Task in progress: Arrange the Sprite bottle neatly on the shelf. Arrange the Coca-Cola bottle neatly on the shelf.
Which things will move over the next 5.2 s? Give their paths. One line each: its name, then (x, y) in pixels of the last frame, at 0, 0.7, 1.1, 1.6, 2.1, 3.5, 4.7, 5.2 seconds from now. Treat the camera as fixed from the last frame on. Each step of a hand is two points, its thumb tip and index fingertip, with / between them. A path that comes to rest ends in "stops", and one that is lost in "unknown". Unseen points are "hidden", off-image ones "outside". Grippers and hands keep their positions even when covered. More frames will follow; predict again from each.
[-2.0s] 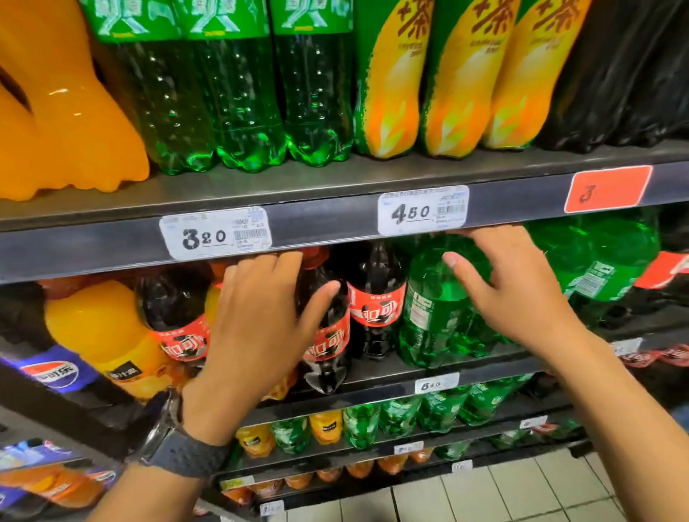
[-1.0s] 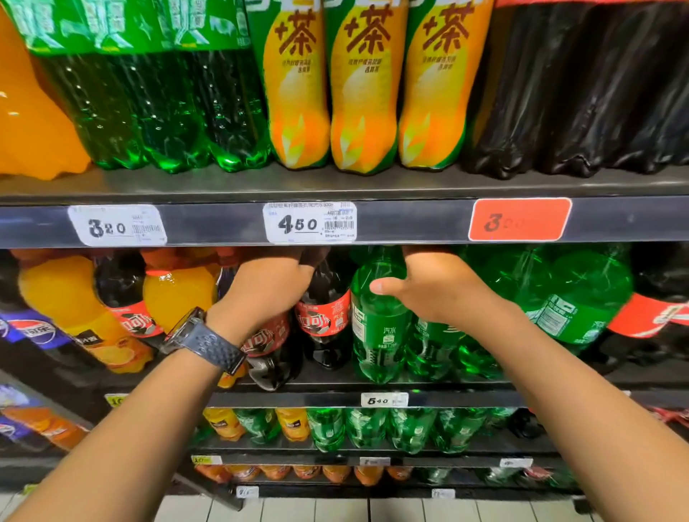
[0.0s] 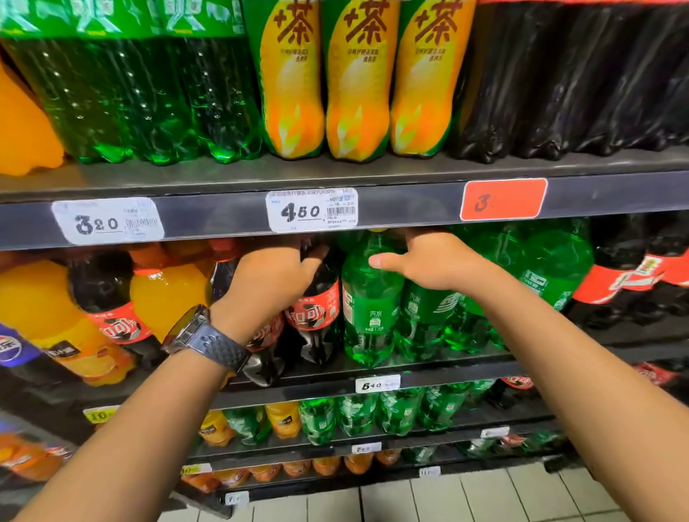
green Sprite bottle: (371, 305) (380, 309) (397, 308) stops
green Sprite bottle: (428, 312) (425, 306) (432, 296) (431, 300) (439, 292) stops
green Sprite bottle: (549, 274) (549, 274) (549, 274) (549, 274) (549, 274) (590, 284) outside outside
Coca-Cola bottle with red label: (603, 283) (603, 283) (603, 283) (603, 283) (603, 283) (603, 283) hidden (651, 273)
left hand: (323, 245)/(291, 261) (410, 275)/(360, 259) (396, 283)/(360, 268) (398, 282)/(379, 259) (457, 250)/(433, 239) (599, 225)/(547, 232) unknown
right hand: (367, 257)/(405, 259) (425, 244)/(442, 236) (437, 249)/(456, 260) (434, 251)/(446, 240) (506, 241)/(506, 232) (568, 242)/(586, 249) unknown

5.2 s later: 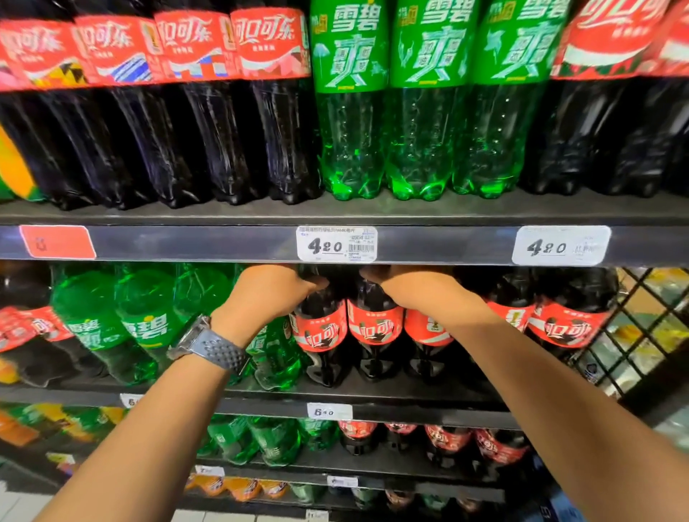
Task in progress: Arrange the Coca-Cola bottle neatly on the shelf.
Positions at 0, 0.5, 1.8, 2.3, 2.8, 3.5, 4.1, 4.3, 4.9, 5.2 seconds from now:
Coca-Cola bottle with red label: (321, 326) (321, 326) (291, 313) stops
Coca-Cola bottle with red label: hidden (375, 326) (355, 318) stops
Coca-Cola bottle with red label: (508, 312) (508, 312) hidden hidden (482, 327) (477, 324) (480, 314) stops
Coca-Cola bottle with red label: (568, 321) (568, 321) (568, 321) (568, 321) (559, 327) (544, 327) (549, 315) stops
large Coca-Cola bottle: (502, 447) (502, 447) (502, 447) (502, 447) (502, 447) (502, 447) (502, 447) (502, 447) (503, 429) (503, 420)
left hand: (327, 276)/(313, 244) (325, 275)/(309, 267) unknown

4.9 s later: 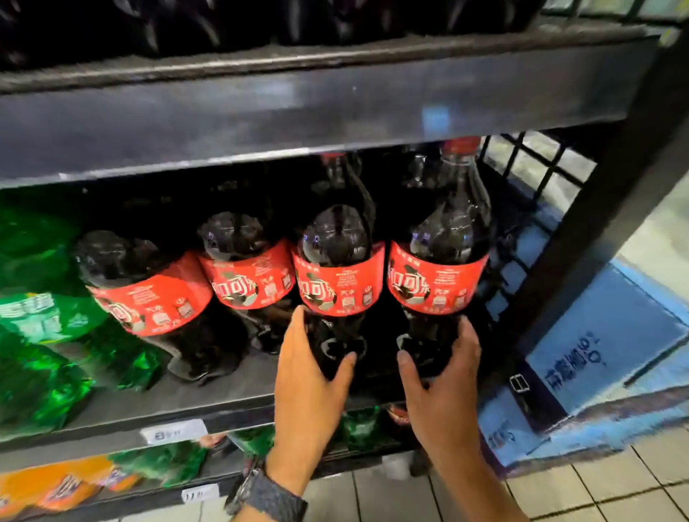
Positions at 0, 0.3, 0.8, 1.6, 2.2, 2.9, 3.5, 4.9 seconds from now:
large Coca-Cola bottle: (437, 274) (437, 264) (431, 263) (427, 265) (436, 274) (436, 274) (425, 288) (427, 279)
large Coca-Cola bottle: (339, 278) (340, 269) (337, 267) (333, 280) (328, 305) (337, 268) (331, 284) (331, 284)
large Coca-Cola bottle: (250, 277) (250, 277) (250, 277) (250, 277) (250, 277) (248, 290) (250, 294) (244, 289)
left hand: (354, 354)/(310, 304) (362, 355)/(301, 310) (368, 352)/(303, 314) (371, 359)/(290, 318) (243, 176)/(171, 127) (226, 156)/(202, 162) (254, 165)/(193, 107) (105, 216)/(36, 159)
right hand: (400, 353)/(460, 315) (378, 340)/(459, 309) (385, 343)/(461, 299) (381, 346)/(470, 291) (271, 198)/(335, 183) (302, 168)/(323, 101) (337, 172)/(350, 136) (186, 226)/(228, 137)

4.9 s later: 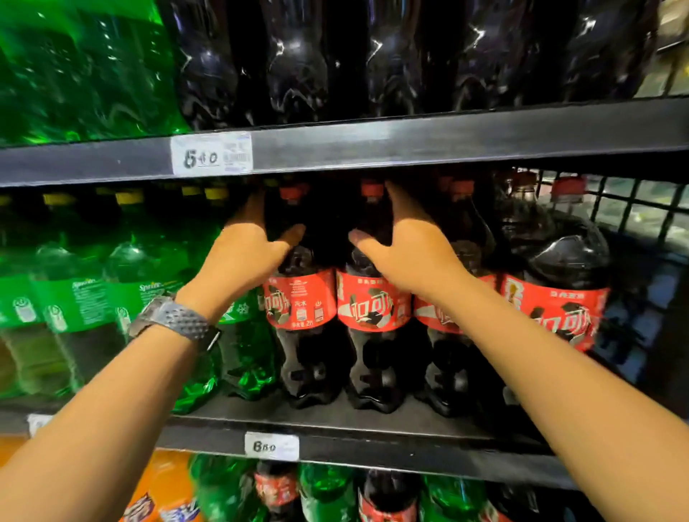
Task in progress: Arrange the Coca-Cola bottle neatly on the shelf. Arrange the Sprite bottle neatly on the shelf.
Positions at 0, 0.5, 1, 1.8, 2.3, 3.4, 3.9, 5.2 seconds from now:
large Coca-Cola bottle: (374, 300) (374, 299) (370, 298) (351, 296) (351, 296) (351, 296) (351, 296) hidden
large Coca-Cola bottle: (300, 299) (301, 300) (302, 298) (320, 304) stops
large Sprite bottle with yellow cap: (242, 312) (242, 312) (242, 312) (242, 312) (242, 312) (204, 297) (217, 299) (90, 280)
large Sprite bottle with yellow cap: (151, 291) (151, 291) (151, 291) (151, 291) (144, 304) (138, 305) (138, 306) (143, 315)
large Sprite bottle with yellow cap: (78, 301) (78, 301) (78, 301) (78, 301) (78, 301) (78, 301) (78, 301) (54, 305)
large Sprite bottle with yellow cap: (16, 301) (16, 301) (16, 301) (16, 301) (16, 301) (16, 301) (16, 301) outside
left hand: (298, 226)/(270, 190) (314, 223)/(283, 219) (285, 213)/(266, 215) (230, 239)/(209, 215) (178, 222)/(189, 193) (162, 242)/(129, 180) (155, 240)/(108, 242) (29, 242)/outside
right hand: (353, 233)/(390, 182) (352, 234)/(387, 175) (351, 235)/(388, 179) (344, 223)/(357, 176) (211, 252)/(240, 232) (200, 251)/(237, 187) (216, 197)/(251, 176) outside/(54, 246)

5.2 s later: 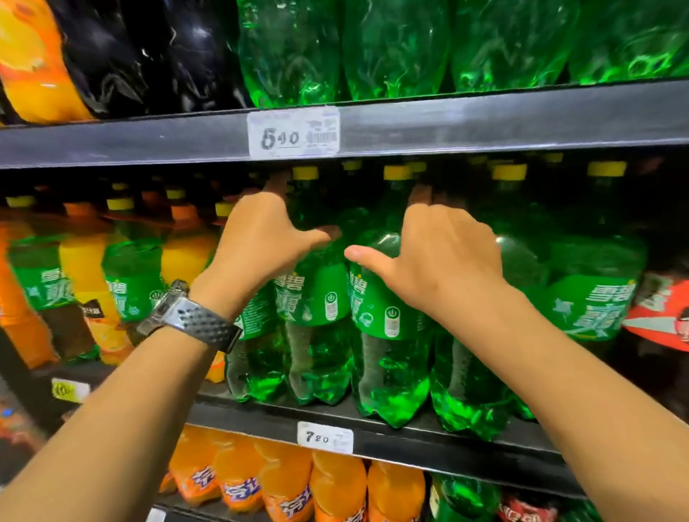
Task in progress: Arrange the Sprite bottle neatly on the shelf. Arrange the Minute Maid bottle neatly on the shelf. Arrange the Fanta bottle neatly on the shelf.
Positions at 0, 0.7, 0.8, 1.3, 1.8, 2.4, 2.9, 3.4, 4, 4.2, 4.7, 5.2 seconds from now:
large Sprite bottle with yellow cap: (315, 294) (318, 296) (318, 296) (340, 280) stops
Sprite and Minute Maid twin pack: (221, 291) (221, 291) (221, 291) (221, 291) (223, 315) (239, 310) (252, 309) (277, 309) (285, 311) (289, 308) (297, 299) (297, 299)
Sprite and Minute Maid twin pack: (116, 285) (116, 285) (116, 285) (116, 285) (116, 285) (122, 299) stops
left hand: (337, 226)/(281, 222) (330, 221)/(288, 208) (332, 222)/(285, 221) (227, 235)/(198, 223) (249, 246)/(202, 250) (147, 254)/(114, 227) (135, 253)/(114, 231) (115, 344)/(85, 322) (84, 324)/(52, 305) (77, 309)/(49, 299) (55, 335)/(35, 320) (195, 467)/(190, 452)
right hand: (343, 245)/(417, 233) (367, 256)/(424, 223) (366, 264)/(428, 232) (374, 268)/(422, 192) (196, 279)/(244, 229) (196, 282)/(245, 240) (138, 252)/(141, 191) (159, 258)/(182, 224) (145, 267)/(157, 215) (152, 271)/(164, 223) (164, 284)/(168, 238) outside

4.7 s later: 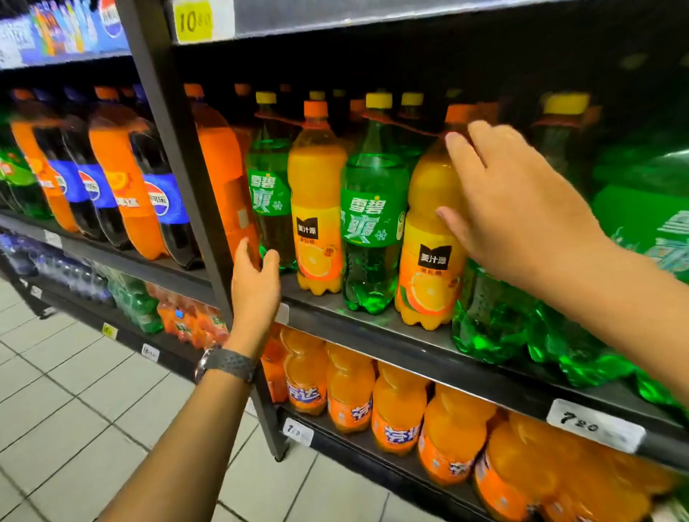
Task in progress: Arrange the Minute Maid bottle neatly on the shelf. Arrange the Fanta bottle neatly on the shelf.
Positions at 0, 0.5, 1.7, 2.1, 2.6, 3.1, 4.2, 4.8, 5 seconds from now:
left hand: (271, 249)/(248, 231) (368, 403)/(354, 386) (371, 411)/(341, 387) (365, 415)/(336, 396) (417, 449)/(379, 415) (412, 447)/(377, 419) (410, 445)/(378, 413) (452, 489)/(430, 472) outside/(511, 480)
right hand: (444, 203)/(459, 141) outside (413, 446)/(428, 452) (428, 449)/(454, 442) (432, 464)/(469, 450) (429, 467)/(470, 457) (423, 464)/(446, 467) outside outside

